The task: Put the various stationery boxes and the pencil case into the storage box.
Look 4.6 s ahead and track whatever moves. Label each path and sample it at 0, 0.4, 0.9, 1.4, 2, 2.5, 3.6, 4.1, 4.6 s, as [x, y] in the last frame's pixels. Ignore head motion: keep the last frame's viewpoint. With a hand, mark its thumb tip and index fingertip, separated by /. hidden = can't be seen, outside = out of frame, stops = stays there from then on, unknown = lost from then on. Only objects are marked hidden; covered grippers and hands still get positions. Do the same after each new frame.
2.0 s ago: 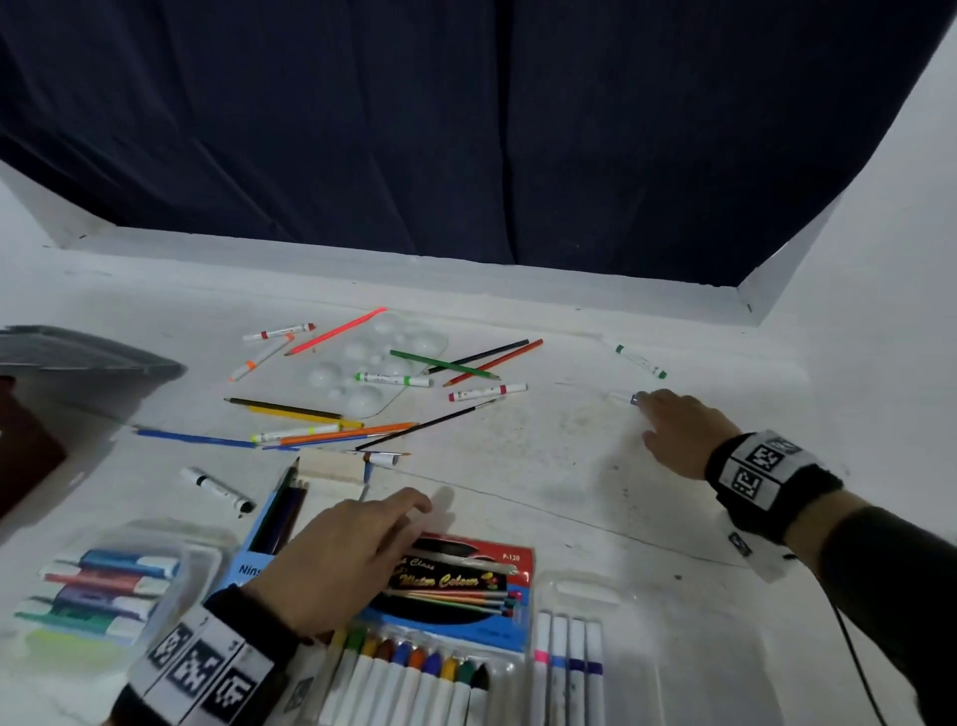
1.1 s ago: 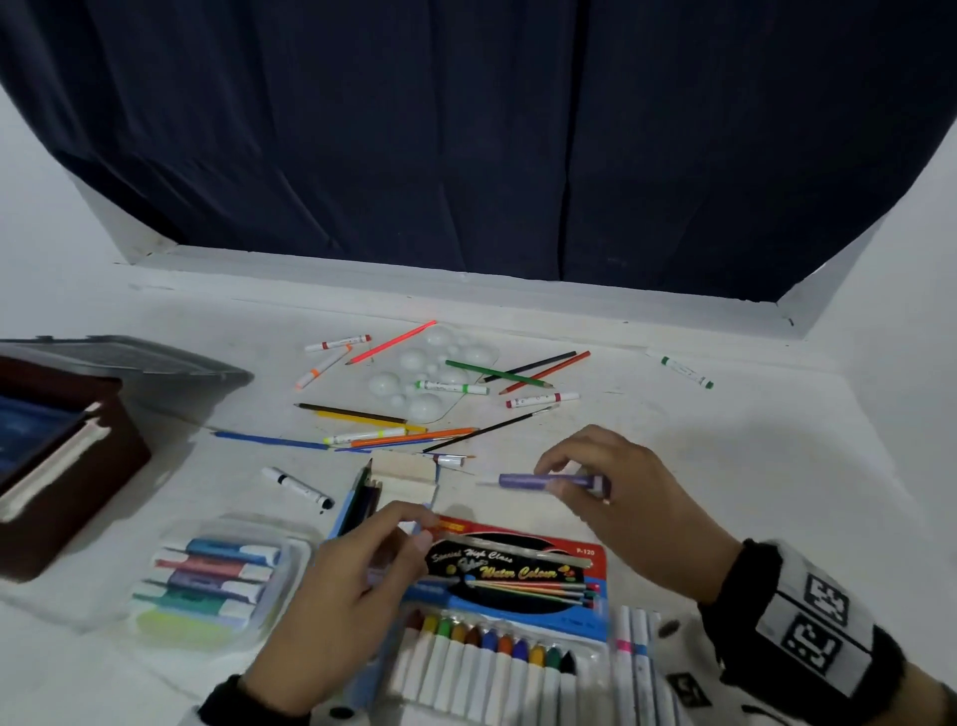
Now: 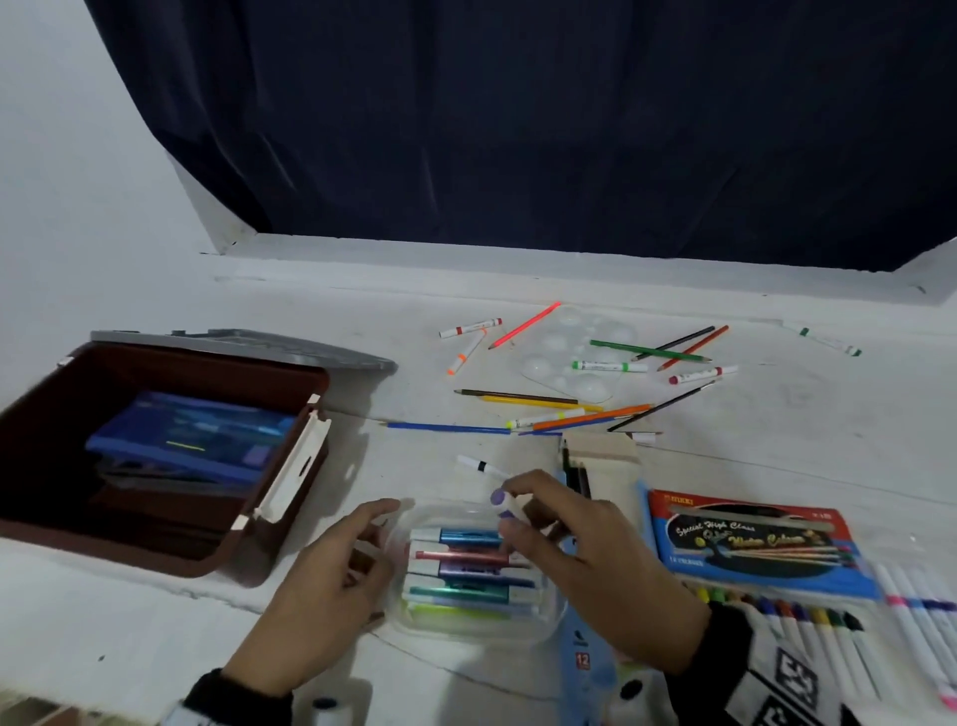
purple and white marker: [511, 512] [510, 564] [473, 598] [472, 609] [441, 595] [432, 623] hidden hidden hidden
small clear plastic container: [471, 576] [472, 579] [472, 574] [472, 572] [432, 559] [428, 579] [464, 560] [463, 551] [461, 553]
white container lid: [538, 614] [538, 614] [538, 614] [538, 614] [509, 566] [485, 487] [465, 544] [463, 535] [462, 535]
left hand: [391, 553]/[413, 513] [408, 555]/[430, 518] [410, 566]/[422, 514] [408, 559]/[425, 511] [354, 568]/[373, 510] [342, 584]/[362, 523] [394, 529]/[405, 490] [401, 502]/[404, 493] [397, 532]/[411, 486]
right hand: [504, 519]/[494, 508] [523, 536]/[544, 525] [511, 594]/[500, 581] [503, 595]/[502, 583] [526, 539]/[527, 504] [534, 482]/[545, 468] [503, 543]/[507, 474] [497, 541]/[493, 479] [499, 538]/[501, 478]

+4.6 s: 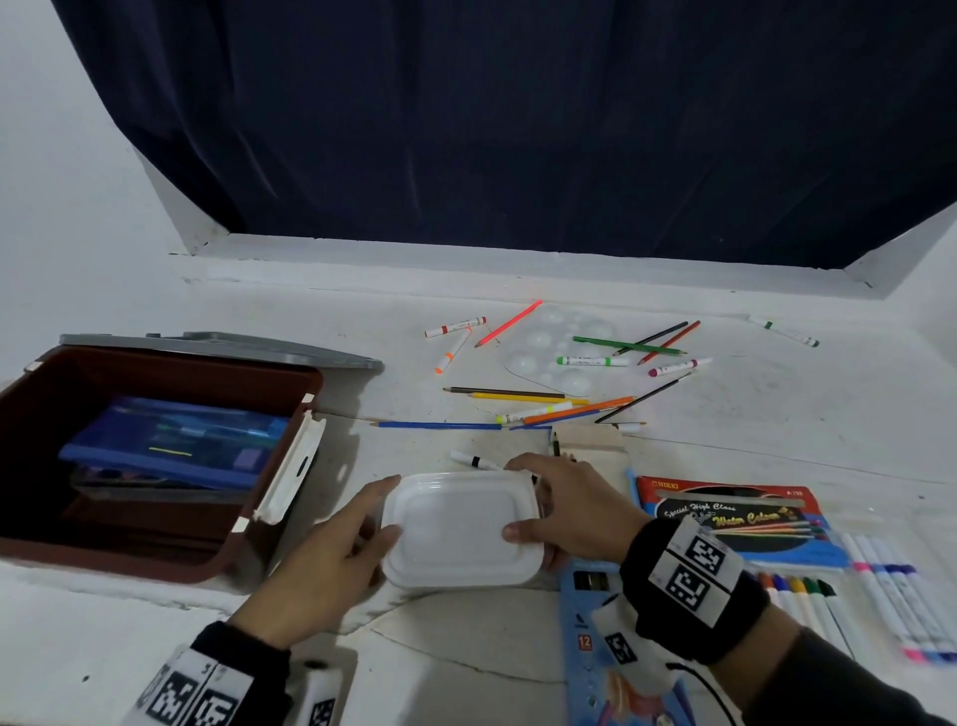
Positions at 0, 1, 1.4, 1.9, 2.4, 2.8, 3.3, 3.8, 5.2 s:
red and blue Water Colour box: [740, 519] [740, 519] [740, 519] [740, 519] [740, 519] [740, 519] [740, 519] [745, 515] [648, 499]
tray of paint tubes: [792, 609] [792, 609] [792, 609] [792, 609] [792, 609] [792, 609] [792, 609] [892, 623] [869, 537]
left hand: [398, 527]/[411, 481] [400, 524]/[408, 478] [397, 552]/[401, 481] [428, 541]/[433, 491] [465, 557]/[467, 487] [459, 543]/[475, 490] [628, 525]/[643, 483] [704, 531]/[700, 473] [568, 444]/[576, 429]
right hand: [500, 529]/[499, 470] [498, 527]/[503, 474] [491, 545]/[498, 479] [534, 488]/[560, 500] [558, 579]/[568, 531] [566, 561]/[566, 554] [762, 563]/[744, 556] [844, 669]/[788, 561] [778, 577]/[775, 512]

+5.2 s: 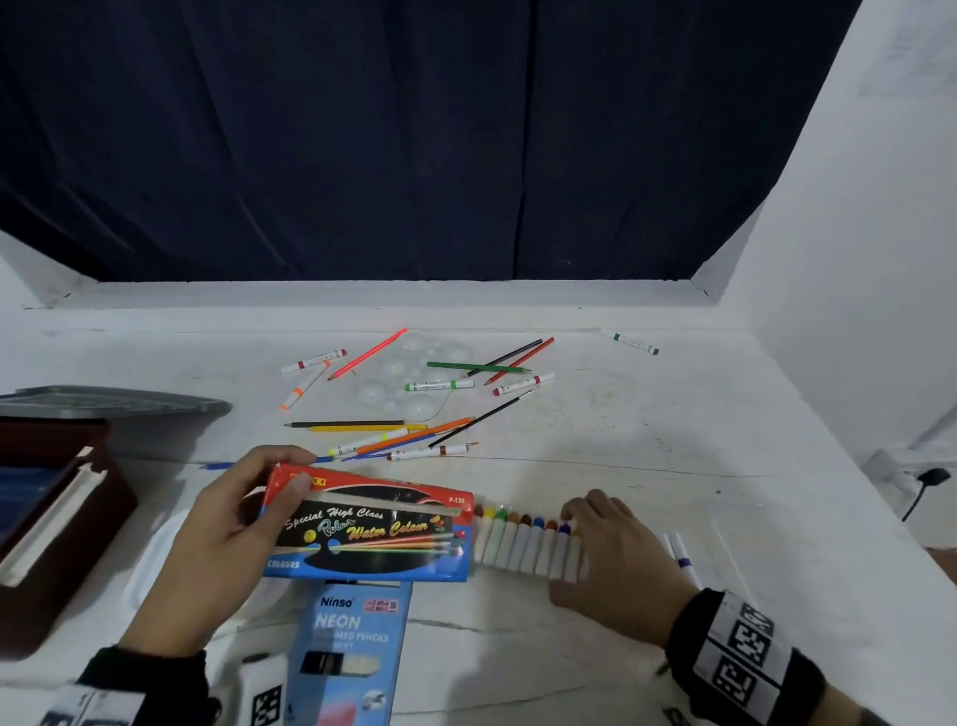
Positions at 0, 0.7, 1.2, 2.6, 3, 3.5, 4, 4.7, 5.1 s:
red and blue Water Colour box: [369, 525] [416, 587] [422, 586] [411, 548] [433, 568] [412, 574] [454, 571] [474, 555] [467, 573]
tray of paint tubes: [531, 545] [556, 533] [544, 532] [549, 525] [537, 563] [539, 570] [551, 574] hidden hidden
left hand: [300, 479]/[314, 463] [409, 574]/[420, 509] [419, 626]/[442, 524] [433, 593]/[422, 490] [449, 618]/[447, 505] [434, 611]/[437, 516] [475, 602]/[479, 514] [502, 589]/[492, 512] [474, 617]/[478, 537]
right hand: [539, 586]/[555, 522] [588, 567]/[579, 501] [527, 563]/[539, 487] [534, 576]/[533, 482] [515, 607]/[503, 509] [562, 600]/[553, 511] [528, 604]/[523, 521] [518, 586]/[512, 497] [508, 612]/[494, 532]

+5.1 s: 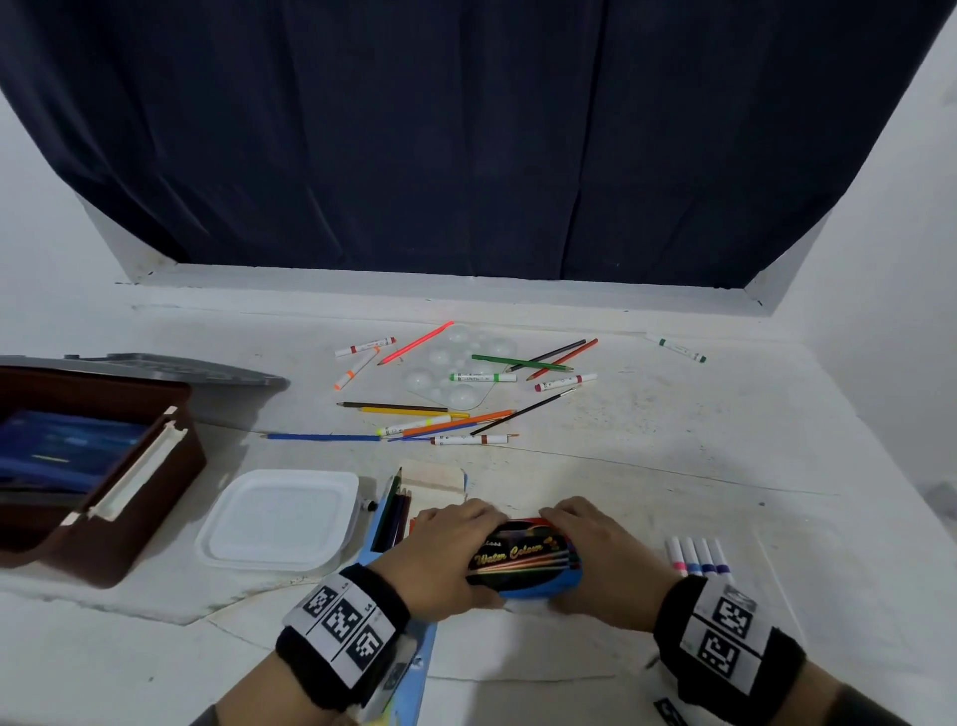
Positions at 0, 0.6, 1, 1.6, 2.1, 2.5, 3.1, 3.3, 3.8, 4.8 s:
red and blue Water Colour box: [505, 555] [399, 502] [211, 450] outside outside outside outside outside outside outside
blue pencil case: [63, 451] [63, 451] [63, 451] [63, 451] [42, 447] [93, 449] [88, 448] [84, 447] [99, 448] [40, 452]
left hand: [510, 597]/[516, 523] [356, 512]/[370, 487] [202, 464]/[221, 454] outside outside outside outside outside outside outside
right hand: [543, 596]/[532, 519] [480, 574]/[500, 497] [339, 528]/[371, 451] outside/[81, 455] outside [5, 539]/[39, 532] [56, 525]/[81, 511] [16, 538]/[73, 501] [92, 494]/[104, 433] [17, 407]/[46, 399]

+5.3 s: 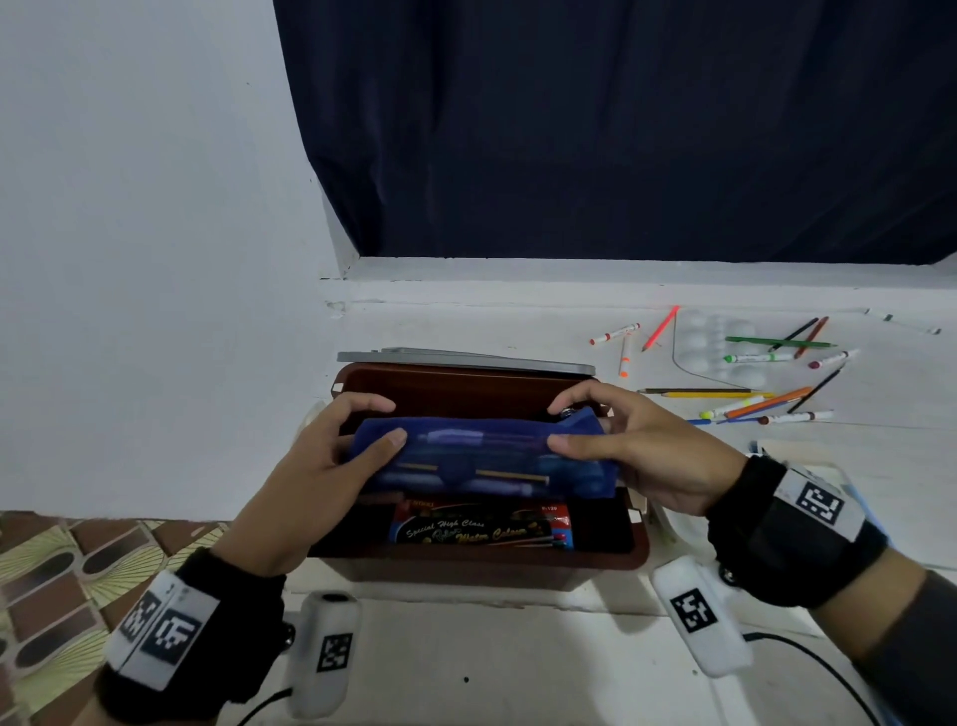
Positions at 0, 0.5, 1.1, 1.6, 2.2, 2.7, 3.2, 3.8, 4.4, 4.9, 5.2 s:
blue pencil case: [481, 457] [479, 469] [491, 505] [478, 503] [479, 516] [472, 464] [476, 493] [482, 516] stops
left hand: [396, 436]/[396, 407] [403, 452]/[392, 408] [419, 506]/[442, 460] [427, 500]/[437, 492] [440, 504]/[444, 469] [440, 486]/[443, 475] [431, 482]/[437, 441] [435, 487]/[446, 472] [650, 493]/[654, 477] [822, 517]/[823, 505] [821, 515]/[792, 479]
right hand: [556, 443]/[549, 410] [541, 456]/[542, 425] [544, 499]/[524, 463] [528, 508]/[528, 520] [527, 536]/[514, 474] [542, 499]/[525, 493] [541, 506]/[513, 465] [528, 494]/[506, 462] [764, 499]/[771, 493] [917, 550]/[921, 544] [918, 538]/[898, 517]

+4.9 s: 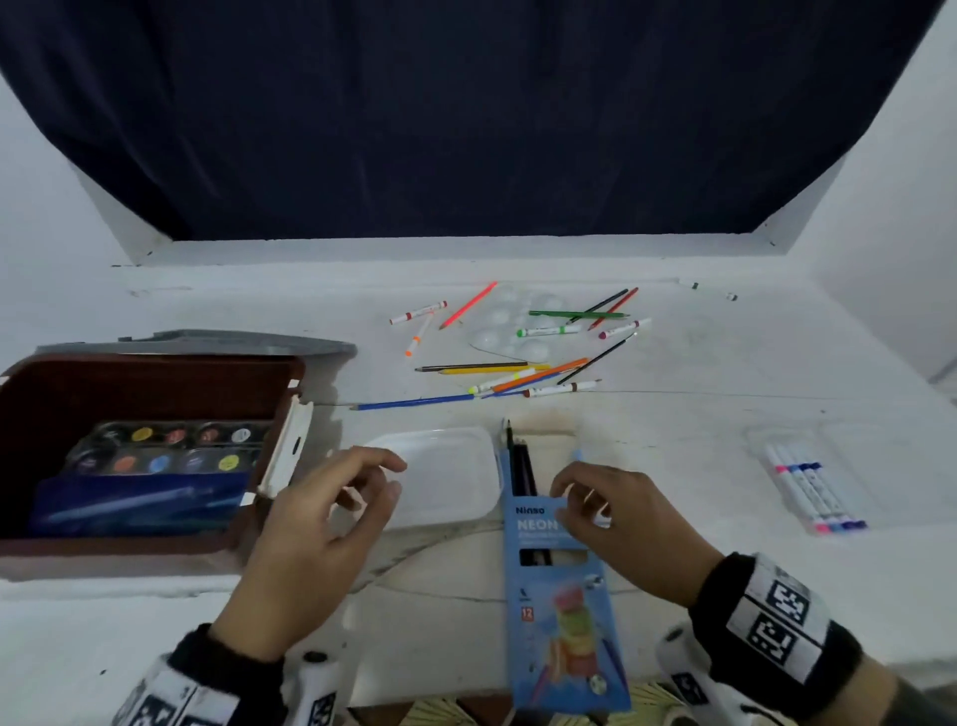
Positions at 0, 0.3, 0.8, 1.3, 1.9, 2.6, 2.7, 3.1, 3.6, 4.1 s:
small clear plastic container: hidden hidden hidden hidden [198, 423] [139, 481] [140, 479] [149, 477] [174, 464] [150, 451]
white container lid: [431, 475] [431, 475] [437, 472] [422, 456] [220, 398] [172, 447] [171, 445] [185, 441] [197, 439] [175, 431]
left hand: [400, 487]/[407, 475] [466, 484]/[464, 450] [407, 473]/[400, 440] [374, 486]/[373, 439] [3, 445]/[18, 421] outside/[24, 452] outside/[27, 464] [6, 506]/[41, 461] outside/[31, 431] outside
right hand: [557, 511]/[557, 505] [581, 498]/[577, 480] [453, 488]/[466, 412] [429, 518]/[430, 408] [184, 491]/[227, 351] [109, 503]/[176, 419] [107, 497]/[182, 419] [131, 494]/[189, 418] [166, 494]/[196, 412] [133, 459]/[185, 404]

